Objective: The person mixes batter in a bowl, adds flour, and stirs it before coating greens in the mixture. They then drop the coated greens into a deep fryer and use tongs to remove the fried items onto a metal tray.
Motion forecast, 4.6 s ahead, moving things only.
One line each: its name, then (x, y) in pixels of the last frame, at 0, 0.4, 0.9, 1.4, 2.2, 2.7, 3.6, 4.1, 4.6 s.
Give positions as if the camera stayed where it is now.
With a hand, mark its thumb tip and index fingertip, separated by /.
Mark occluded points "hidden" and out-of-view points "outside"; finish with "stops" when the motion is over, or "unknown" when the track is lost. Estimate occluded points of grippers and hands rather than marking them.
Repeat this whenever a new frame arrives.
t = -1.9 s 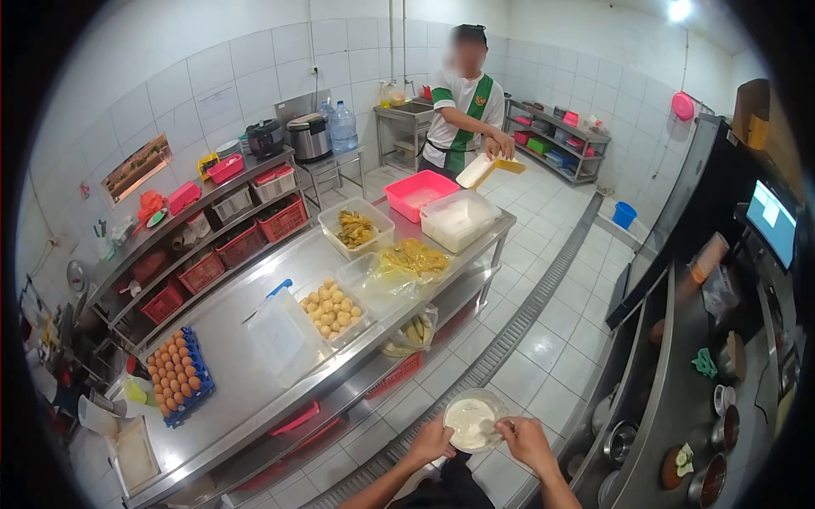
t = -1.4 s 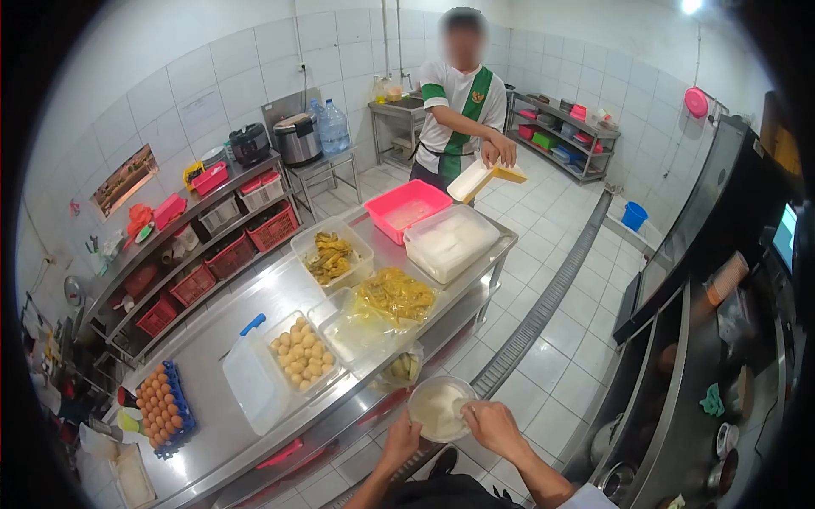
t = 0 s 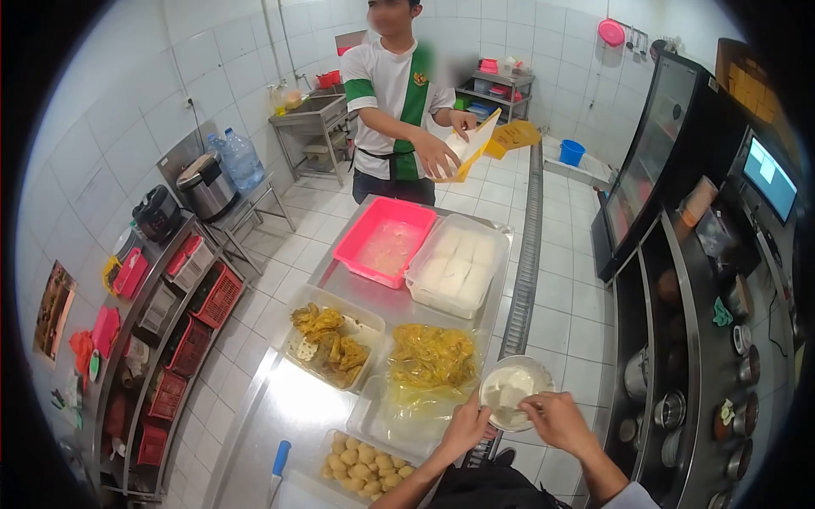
small steel batter bowl: (516, 393) (565, 402) (663, 457) (697, 480) (713, 492) (702, 508) stops
metal spoon: (514, 401) (570, 401) (666, 461) hidden hidden hidden outside stops
left hand: (488, 408)/(485, 384) (541, 413)/(544, 394) (656, 461)/(660, 451) (699, 472)/(700, 470) (721, 478)/(721, 480) (710, 497)/(709, 499) outside (543, 454)/(541, 450) (585, 487)/(581, 487)
right hand: (527, 406)/(528, 403) (595, 403)/(592, 402) (695, 464)/(692, 462) (724, 479)/(719, 483) unknown

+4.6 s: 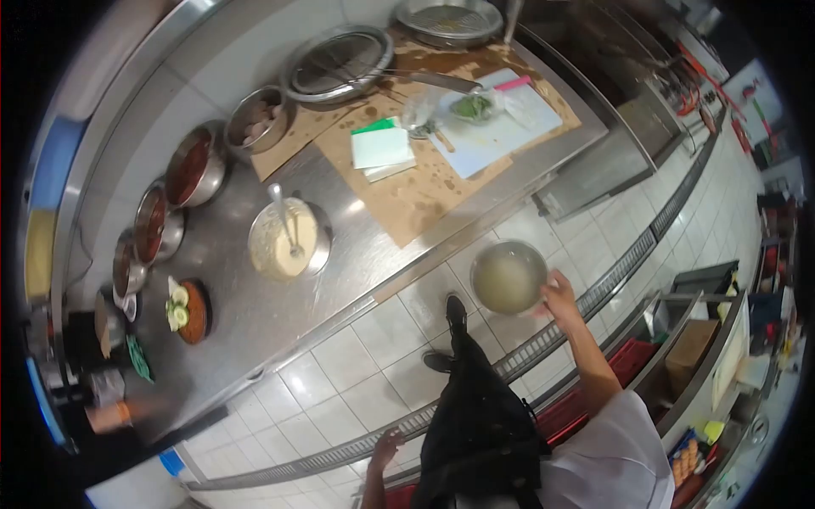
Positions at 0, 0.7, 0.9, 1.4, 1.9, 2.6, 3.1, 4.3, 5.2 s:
metal spoon: (285, 219) (285, 219) (285, 219) (285, 219) (285, 219) (285, 219) (285, 219) (279, 197) (276, 253)
steel pot of water: (509, 277) (327, 193) (288, 194) (278, 200) (279, 198) (473, 272) (482, 247) hidden hidden
left hand: (399, 438)/(400, 428) (442, 447)/(438, 431) (461, 459)/(454, 442) (459, 445)/(452, 435) (446, 446)/(444, 438) (423, 448)/(424, 439) (386, 434)/(383, 424) (261, 268)/(251, 240) (269, 256)/(263, 237)
right hand: (539, 286)/(543, 274) (394, 188)/(395, 175) (336, 175)/(342, 162) (310, 171)/(314, 159) (311, 173)/(316, 161) (532, 279)/(531, 268) (505, 259)/(511, 255) (273, 196)/(273, 188) (287, 255)/(270, 250)

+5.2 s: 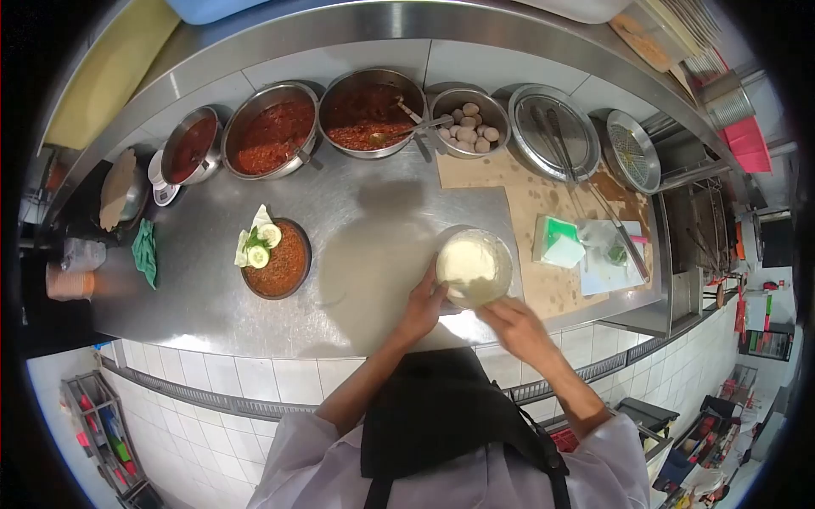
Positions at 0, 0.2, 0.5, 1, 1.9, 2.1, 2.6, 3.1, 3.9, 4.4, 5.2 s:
small steel batter bowl: (474, 268) (472, 268) (476, 270) (479, 270) (481, 258) (486, 262) stops
metal spoon: (474, 296) (484, 282) (498, 324) (509, 289) (483, 259) (511, 258) (493, 271) (512, 258) (516, 250) (509, 256) (516, 256)
right hand: (497, 313)/(485, 301) (503, 317)/(494, 299) (519, 355)/(508, 336) (524, 294)/(522, 289) (504, 259)/(504, 265) (511, 258)/(512, 264) (509, 264)/(505, 263) (516, 259)/(511, 261) (518, 259)/(517, 259) (514, 255)/(513, 257) (519, 261)/(520, 263)

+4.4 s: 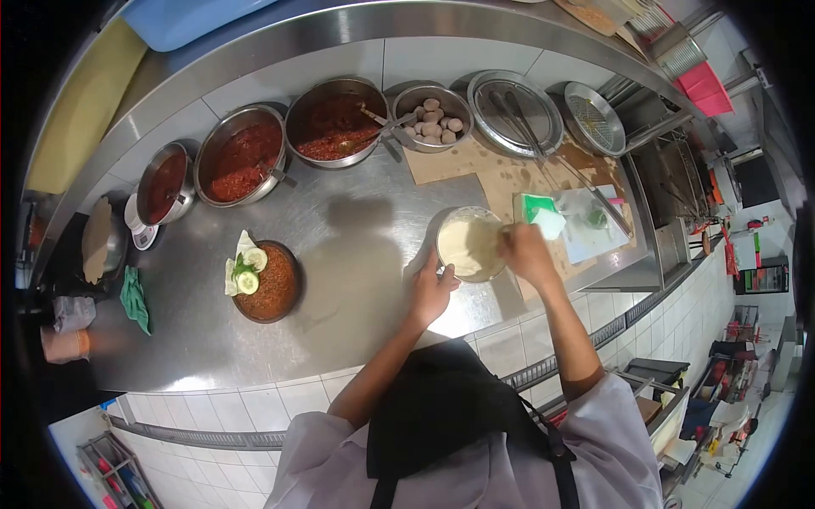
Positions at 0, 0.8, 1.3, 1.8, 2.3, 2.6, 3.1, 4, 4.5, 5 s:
small steel batter bowl: (471, 244) (473, 245) (476, 264) stops
clear plastic bag for leafy greens: (595, 219) (595, 219) (595, 219) (612, 224) (612, 242) (612, 237) (625, 248) (612, 224) (610, 223) (487, 258)
bunch of green leaves: (595, 220) (595, 220) (595, 220) (601, 222) (603, 245) (602, 246) (618, 268) (603, 231) (596, 247) (483, 275)
left hand: (450, 267)/(436, 240) (453, 270)/(440, 244) (462, 294)/(447, 266) (586, 292)/(593, 283) (615, 253)/(618, 243) (618, 255)/(620, 246) (631, 269)/(632, 265) (614, 233)/(611, 238) (657, 265)/(657, 280) (511, 247)/(506, 251)
right hand: (498, 234)/(497, 236) (504, 239)/(505, 241) (554, 266)/(563, 253) (615, 239)/(617, 234) (624, 250)/(628, 242) (624, 251)/(625, 245) (644, 260)/(646, 258) (629, 228)/(630, 215) (636, 246)/(632, 222) (531, 257)/(526, 238)

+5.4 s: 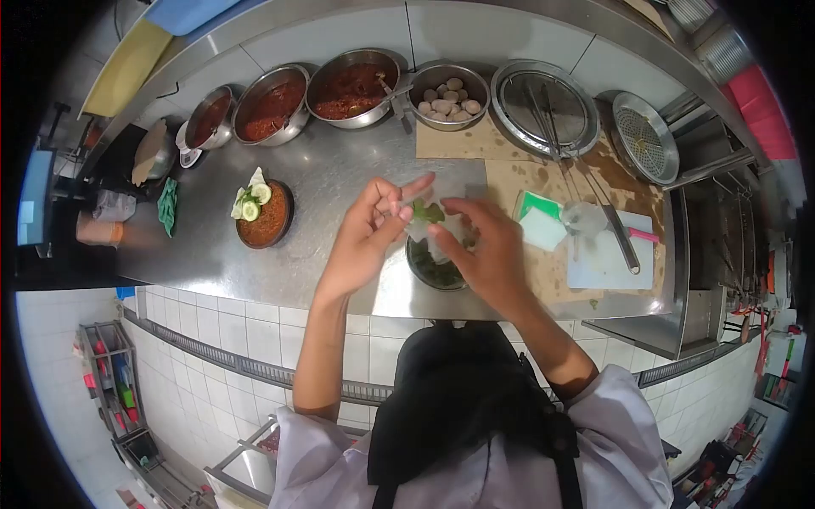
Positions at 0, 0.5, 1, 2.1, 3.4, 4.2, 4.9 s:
clear plastic bag for leafy greens: (430, 219) (408, 226) (371, 192) stops
clear plastic bag for dark chopped greens: (582, 219) (582, 219) (582, 219) (609, 230) (623, 256) (613, 271) (614, 293)
left hand: (409, 209)/(396, 210) (360, 225)/(346, 231) (362, 240)/(360, 230) (469, 320)/(464, 320) (653, 279)/(653, 267) (639, 264)/(631, 269) (646, 264)/(641, 264)
right hand: (443, 224)/(451, 204) (475, 225)/(474, 206) (557, 313)/(560, 291) (615, 259)/(615, 251) (654, 283)/(651, 280) (641, 252)/(645, 250) (647, 270)/(645, 274)

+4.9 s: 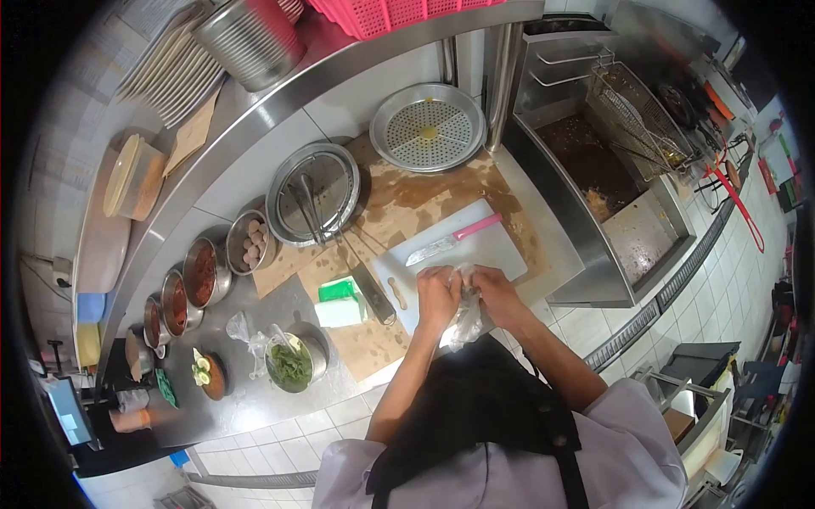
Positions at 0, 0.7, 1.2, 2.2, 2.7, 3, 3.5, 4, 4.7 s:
clear plastic bag for dark chopped greens: (463, 312) (440, 279) (432, 321) (245, 389) (236, 389) (234, 378) (238, 368) (231, 377) (233, 386)
left hand: (458, 274)/(454, 277) (396, 283)/(405, 285) (424, 328)/(420, 314) (242, 396)/(238, 389) (240, 394)/(233, 384) (229, 386)/(224, 379) (233, 377)/(224, 372) (234, 385)/(230, 382) (220, 395)/(221, 391)
right hand: (469, 277)/(465, 284) (470, 252)/(473, 252) (437, 300)/(430, 301) (259, 380)/(252, 378) (245, 399)/(236, 389) (242, 383)/(236, 376) (248, 380)/(243, 372) (248, 380)/(237, 374) (253, 398)/(239, 387)

